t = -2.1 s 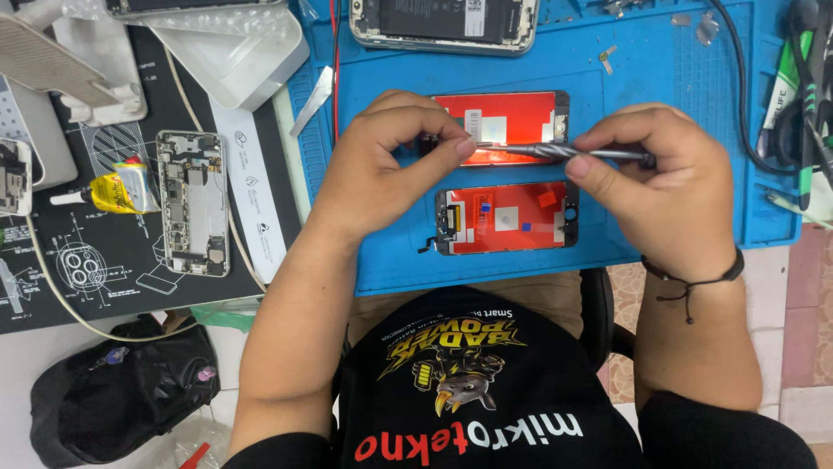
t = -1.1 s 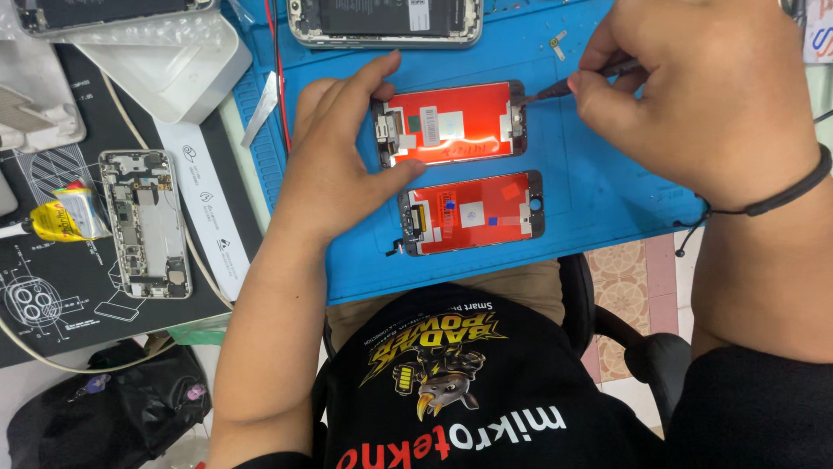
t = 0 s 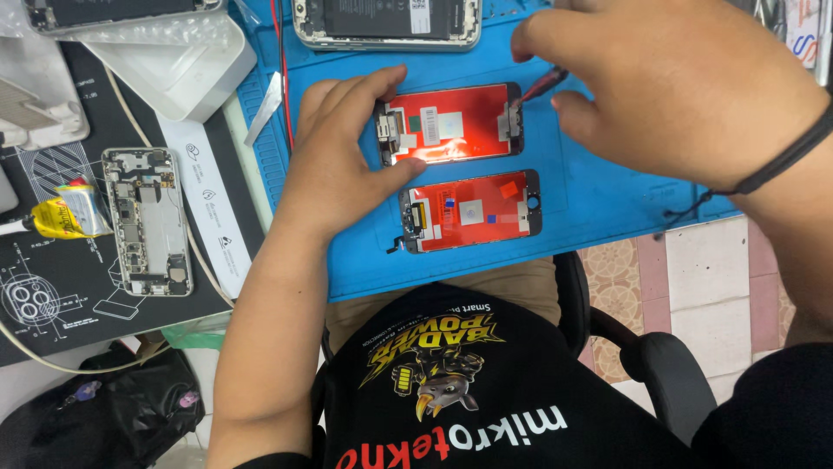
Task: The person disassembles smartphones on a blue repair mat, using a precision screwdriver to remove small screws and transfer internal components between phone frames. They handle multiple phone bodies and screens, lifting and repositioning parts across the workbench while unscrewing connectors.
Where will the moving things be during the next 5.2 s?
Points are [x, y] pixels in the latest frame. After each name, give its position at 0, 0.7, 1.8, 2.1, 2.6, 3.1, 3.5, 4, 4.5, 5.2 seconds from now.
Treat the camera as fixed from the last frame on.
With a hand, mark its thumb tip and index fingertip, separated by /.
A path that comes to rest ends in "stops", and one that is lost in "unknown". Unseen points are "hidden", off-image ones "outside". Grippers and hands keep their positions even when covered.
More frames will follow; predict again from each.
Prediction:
silver precision screwdriver: [547, 81] [533, 129] [600, 111] [591, 107] [535, 112] [551, 109] [583, 116] [521, 144] [608, 133] [610, 155]
left hand: [413, 170]/[398, 74] [431, 157]/[425, 125] [420, 170]/[403, 65] [419, 171]/[402, 67] [419, 169]/[403, 72] [419, 170]/[405, 80] [419, 165]/[414, 104] [432, 160]/[428, 142] [419, 148]/[409, 96] [412, 153]/[399, 92]
right hand: [550, 86]/[551, 50] [554, 119]/[556, 111] [590, 116]/[619, 90] [577, 108]/[602, 88] [548, 107]/[540, 80] [552, 123]/[553, 85] [617, 129]/[613, 110] [537, 146]/[542, 127] [610, 150]/[630, 142] [516, 139]/[521, 102]

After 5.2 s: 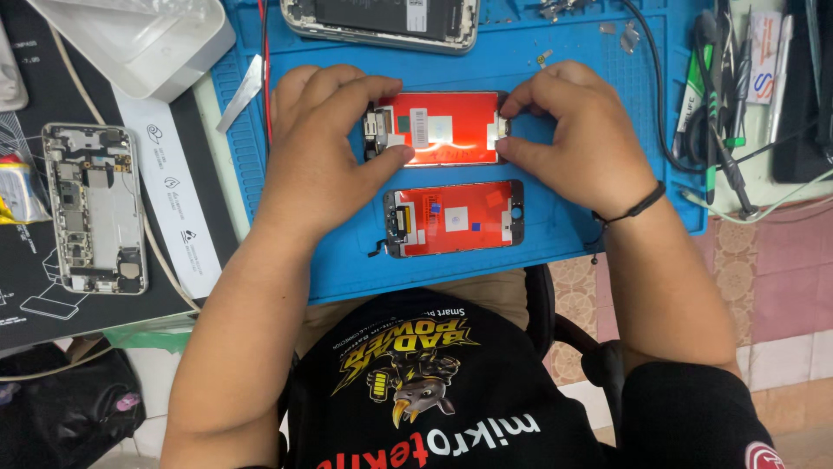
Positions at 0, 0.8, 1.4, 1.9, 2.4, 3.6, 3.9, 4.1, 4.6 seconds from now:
small metal home button bracket: [502, 128] [608, 134] hidden hidden hidden [613, 136] stops
small black home button: hidden [499, 127] [499, 127] hidden hidden hidden [636, 137] [638, 129] [638, 129]
left hand: [401, 154]/[393, 90] [399, 154]/[391, 95] [391, 153]/[382, 94] [387, 150]/[376, 94] [388, 147]/[374, 88] [392, 151]/[378, 93] [389, 153]/[381, 98] [390, 154]/[384, 93] [394, 167]/[372, 70]
right hand: [505, 148]/[514, 111] [623, 123]/[630, 111] [515, 144]/[507, 144] [515, 147]/[497, 144] [522, 136]/[494, 140] [621, 136]/[619, 125] [653, 142]/[647, 129] [704, 127]/[704, 116] [574, 179]/[572, 146]

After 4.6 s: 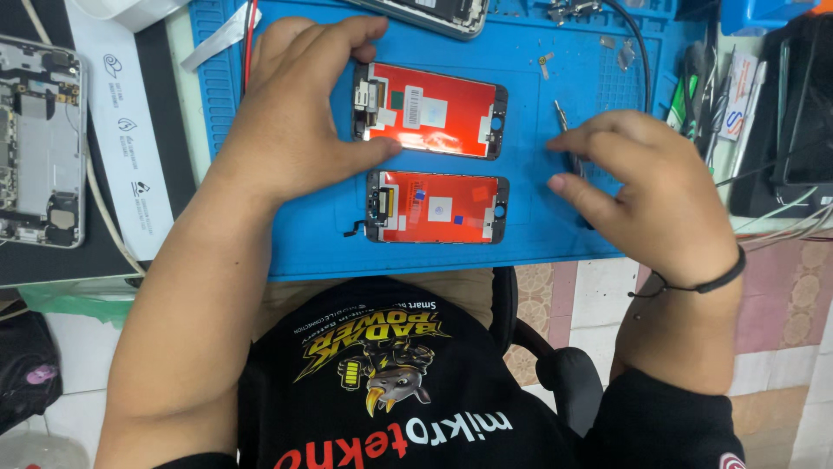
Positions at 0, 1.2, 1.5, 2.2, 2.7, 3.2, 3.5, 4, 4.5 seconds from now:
red-backed phone screen with barcode sticker: [431, 111] [435, 112] [456, 106] [442, 177] [455, 176] [459, 178] [472, 154] [471, 158] [493, 189]
left hand: [384, 145]/[375, 35] [395, 88]/[380, 16] [372, 98]/outside [454, 216]/[433, 109] [457, 210]/[434, 100] [459, 220]/[441, 124] [455, 214]/[442, 143] [453, 220]/[443, 146] [477, 260]/[478, 157]
right hand: [564, 181]/[568, 148] [475, 153]/[483, 81] [509, 138]/[524, 109] [486, 239]/[528, 217] [482, 243]/[526, 214] [480, 252]/[523, 226] [492, 236]/[521, 200] [497, 233]/[520, 197] [509, 264]/[549, 239]

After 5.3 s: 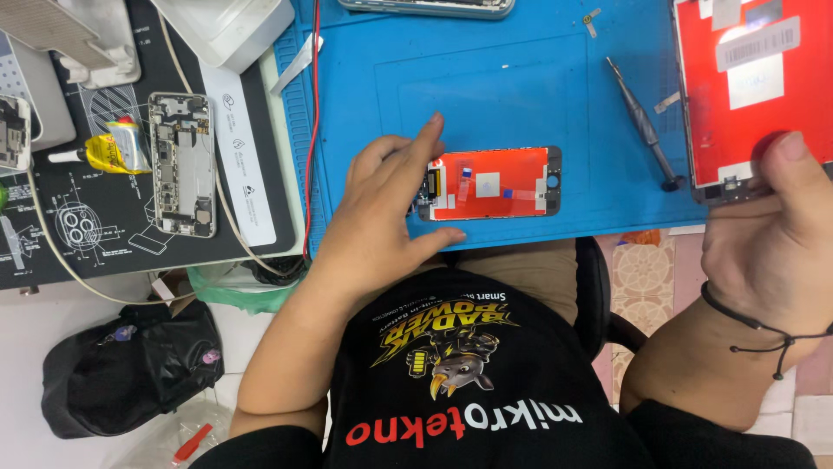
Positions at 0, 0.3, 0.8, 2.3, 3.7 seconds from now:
red-backed phone screen with barcode sticker: [755, 76] [747, 81] [640, 98] [492, 98] [459, 103]
left hand: [457, 233]/[434, 116] [447, 232]/[437, 124] [448, 239]/[433, 144] [431, 239]/[426, 172] [432, 238]/[427, 173]
right hand: [786, 151]/[774, 95] [779, 152]/[777, 102] [707, 148]/[703, 134] [547, 91]/[541, 71] [487, 99]/[491, 64]

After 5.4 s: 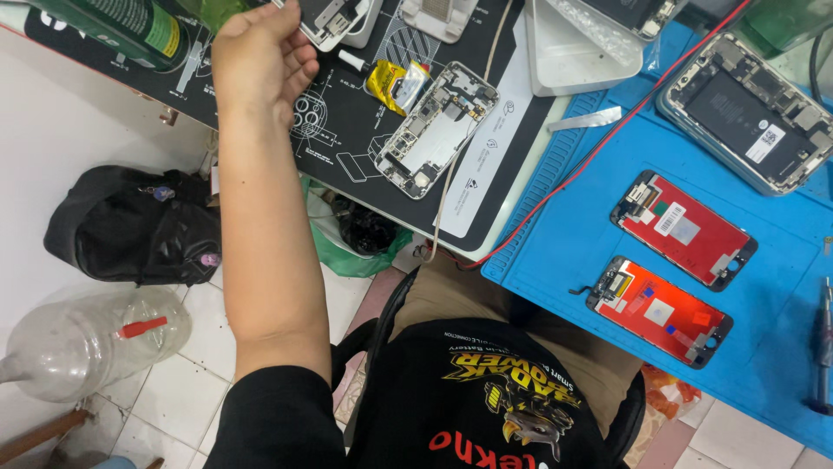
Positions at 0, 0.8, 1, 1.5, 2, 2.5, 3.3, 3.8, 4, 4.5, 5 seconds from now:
white-framed phone screen with metal backplate: [325, 13] [397, 58] [552, 195] [660, 318] [665, 326] [688, 310] [680, 311] [690, 321] [680, 318] [657, 312] [623, 320]
left hand: [288, 4]/[292, 10] [377, 121]/[367, 93] [504, 246]/[505, 213] [583, 346]/[595, 318] [592, 344]/[602, 316] [621, 348]/[628, 315] [617, 354]/[624, 318] [607, 346]/[618, 314] [600, 343]/[610, 313] [625, 350]/[631, 310] [629, 318]/[625, 273]

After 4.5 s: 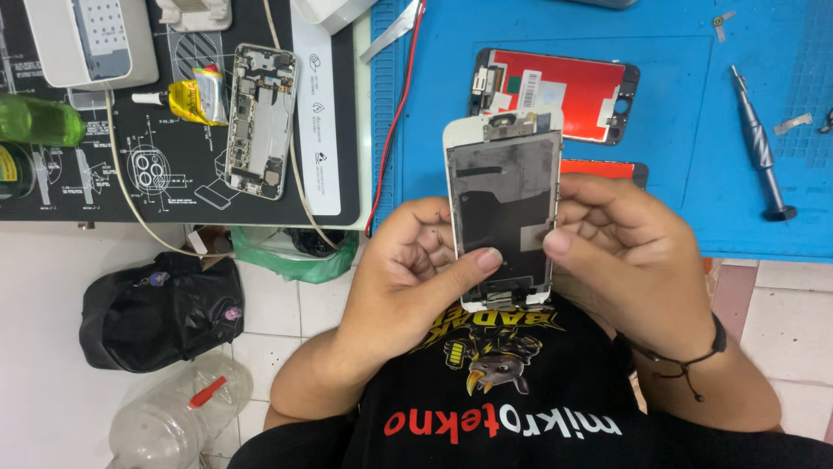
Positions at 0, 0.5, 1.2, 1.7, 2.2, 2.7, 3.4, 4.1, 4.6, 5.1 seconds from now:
silver precision screwdriver: [759, 143] [759, 143] [759, 143] [755, 143] [598, 275] [592, 268] [592, 286] stops
white-framed phone screen with metal backplate: [504, 208] [462, 235] [384, 259] [412, 240] [442, 234] [449, 240] [443, 249] stops
left hand: [485, 262]/[476, 219] [462, 232]/[456, 184] [364, 266]/[374, 216] [390, 227]/[395, 193] [448, 228]/[434, 180] [469, 243]/[445, 191] [471, 259]/[430, 208] [472, 266]/[429, 211] [477, 268]/[429, 214] [474, 258]/[430, 207]
right hand: [560, 237]/[556, 187] [497, 280]/[498, 231] [702, 201]/[729, 178] [753, 177]/[772, 174] [689, 318]/[700, 267] [661, 309]/[669, 260] [659, 322]/[675, 279] [656, 325]/[672, 283] [636, 338]/[661, 287] [622, 303]/[646, 279]

